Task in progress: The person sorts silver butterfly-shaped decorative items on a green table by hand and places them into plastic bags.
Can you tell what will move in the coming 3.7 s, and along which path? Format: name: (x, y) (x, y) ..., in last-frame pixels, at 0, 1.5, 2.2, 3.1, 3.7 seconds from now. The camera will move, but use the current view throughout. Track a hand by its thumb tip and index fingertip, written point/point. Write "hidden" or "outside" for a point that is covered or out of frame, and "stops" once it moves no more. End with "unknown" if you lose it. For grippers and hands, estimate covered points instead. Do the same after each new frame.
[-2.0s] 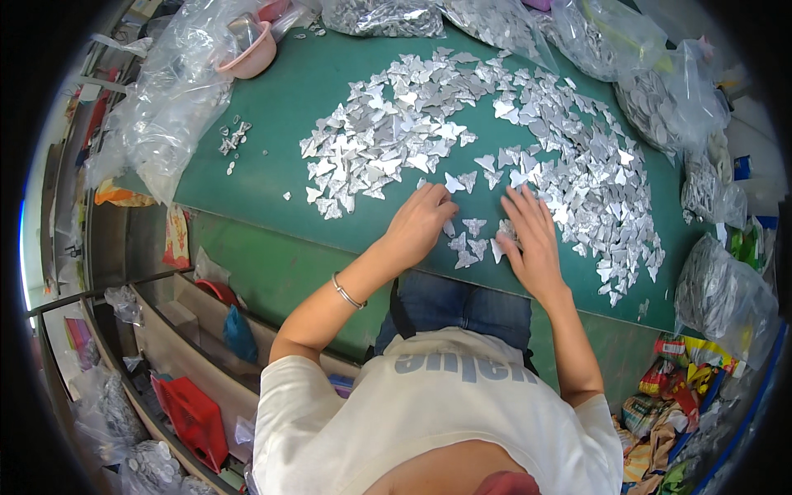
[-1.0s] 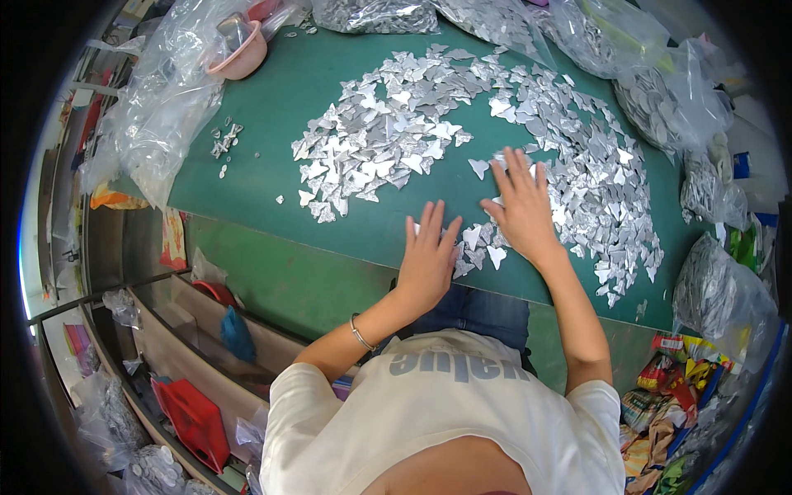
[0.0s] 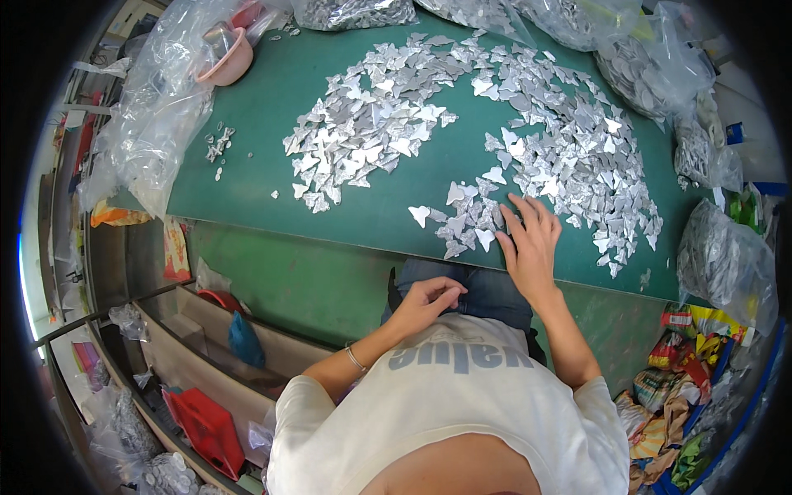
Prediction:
handful of silver butterfly pieces: (470, 218) (462, 234) (455, 228) (445, 271) (433, 293)
left hand: (455, 292)/(464, 287) (449, 235)/(492, 251) (447, 249)/(475, 257) (452, 257)/(472, 259) (444, 272)/(448, 282)
right hand: (499, 234)/(505, 210) (482, 280)/(487, 240) (448, 293)/(437, 270) (458, 303)/(451, 289) (467, 280)/(470, 264)

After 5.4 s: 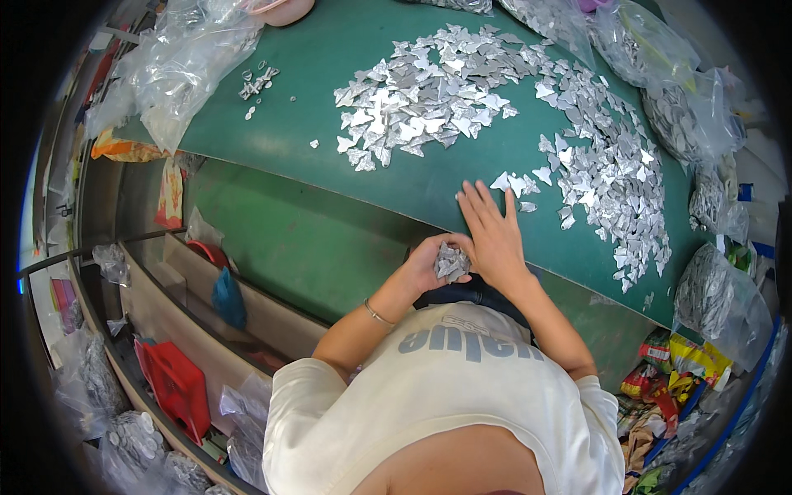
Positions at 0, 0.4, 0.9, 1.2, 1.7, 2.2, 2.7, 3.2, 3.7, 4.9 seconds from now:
handful of silver butterfly pieces: (450, 261) (455, 258) (449, 259) (450, 258) (452, 274) (559, 67) hidden hidden hidden hidden
left hand: (454, 234)/(470, 243) (462, 238)/(476, 247) (450, 236)/(467, 242) (460, 235)/(481, 244) (461, 247)/(473, 250) (563, 45)/(570, 42) (515, 7)/(522, 11) outside (535, 154)/(544, 130) (436, 168)/(457, 144)
right hand: (458, 240)/(463, 200) (484, 216)/(510, 182) (458, 252)/(463, 205) (456, 302)/(455, 265) (545, 244)/(540, 233) (559, 227)/(560, 217) (561, 226)/(561, 217) (562, 228)/(564, 221) (550, 194)/(583, 171) (544, 206)/(546, 181)

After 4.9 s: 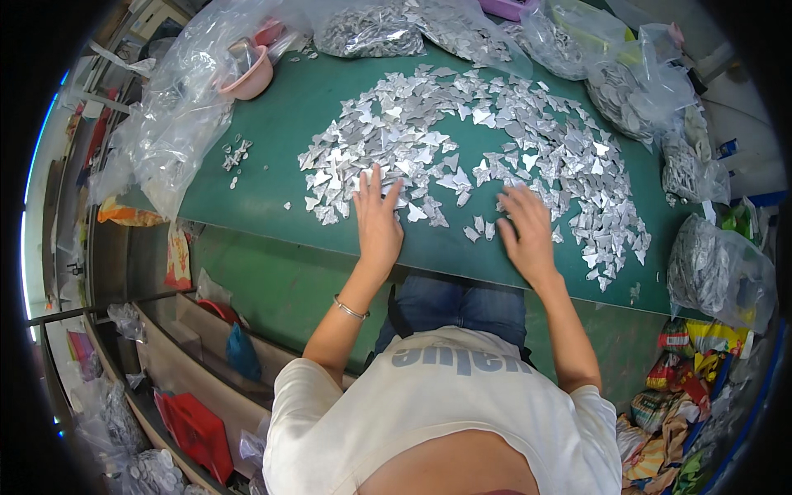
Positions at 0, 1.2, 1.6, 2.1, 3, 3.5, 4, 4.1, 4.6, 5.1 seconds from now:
small bunch of silver butterfly pieces: hidden (440, 284) (420, 289) (425, 286) (435, 270) (442, 259) hidden hidden hidden (431, 222)
left hand: (394, 211)/(408, 186) (443, 269)/(450, 275) (428, 263)/(455, 268) (439, 265)/(452, 270) (424, 215)/(411, 200) (442, 232)/(459, 236) (369, 190)/(382, 208) (375, 196)/(377, 194) (411, 212)/(410, 204) (421, 208)/(420, 191)
right hand: (500, 225)/(496, 201) (432, 215)/(420, 199) (452, 235)/(443, 221) (445, 243)/(427, 225) (512, 239)/(512, 230) (467, 247)/(467, 229) (469, 244)/(466, 234) (488, 224)/(484, 212) (460, 221)/(446, 206) (459, 229)/(452, 204)

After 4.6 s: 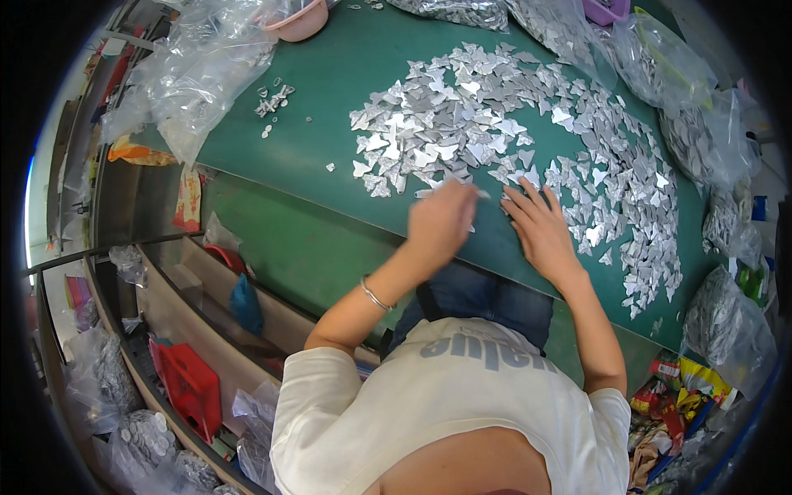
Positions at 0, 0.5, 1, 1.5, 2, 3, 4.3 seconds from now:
left hand: (472, 200)/(474, 191) (484, 198)/(487, 180) (460, 173)/(461, 162) (480, 210)/(491, 192) (460, 216)/(471, 198) (458, 193)/(470, 173) (439, 172)/(445, 156)
right hand: (519, 219)/(508, 200) (518, 229)/(517, 201) (486, 177)/(477, 159) (517, 227)/(509, 203) (553, 173)/(553, 146) (523, 130)/(514, 109) (507, 165)/(503, 154)

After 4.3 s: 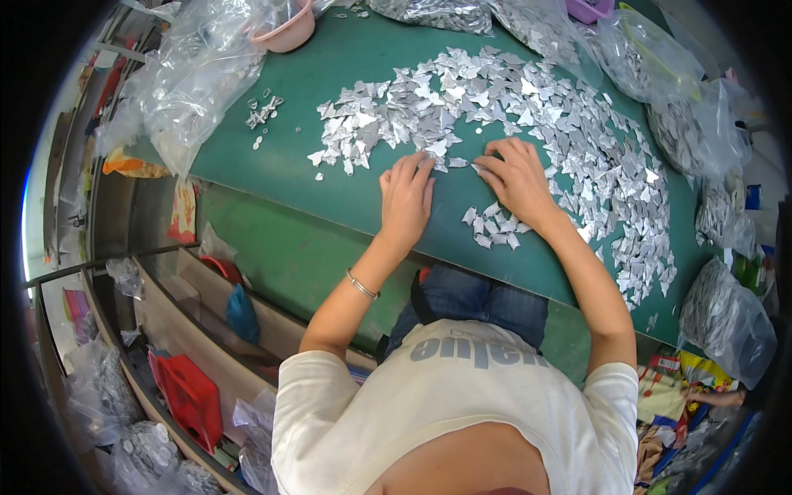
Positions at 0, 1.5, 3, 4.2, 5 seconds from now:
small bunch of silver butterfly pieces: (495, 226) (511, 238) (497, 236) (469, 301) (394, 225)
left hand: (426, 178)/(431, 162) (477, 221)/(492, 199) (413, 147)/(414, 135) (474, 272)/(485, 284) (388, 184)/(410, 180)
right hand: (494, 168)/(490, 158) (516, 171)/(519, 162) (498, 233)/(497, 202) (511, 286)/(506, 278) (539, 255)/(535, 245)

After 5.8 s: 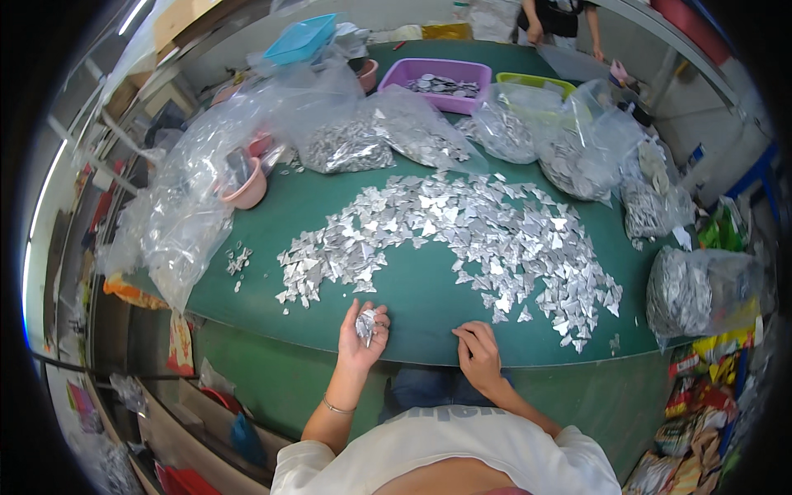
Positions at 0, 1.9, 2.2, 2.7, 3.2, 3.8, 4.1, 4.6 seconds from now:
small bunch of silver butterfly pieces: (366, 324) (256, 248) (225, 251) (189, 256) (163, 260) (167, 267) (154, 263) hidden
large crumpled clear plastic bag: (176, 230) (176, 230) (190, 237) (184, 234) (193, 227) (183, 223) (190, 231) (193, 229)
left hand: (354, 301)/(365, 305) (246, 229)/(250, 227) (165, 258)/(167, 254) (140, 256)/(141, 256) (162, 248)/(160, 255) (174, 253)/(176, 256) (152, 247)/(155, 246) (149, 245)/(156, 244)
right hand: (464, 339)/(459, 332) (439, 331)/(431, 323) (374, 347)/(367, 325) (358, 373)/(357, 330) (357, 372)/(357, 329) (358, 372)/(354, 327) (363, 373)/(361, 328) (372, 372)/(370, 326)

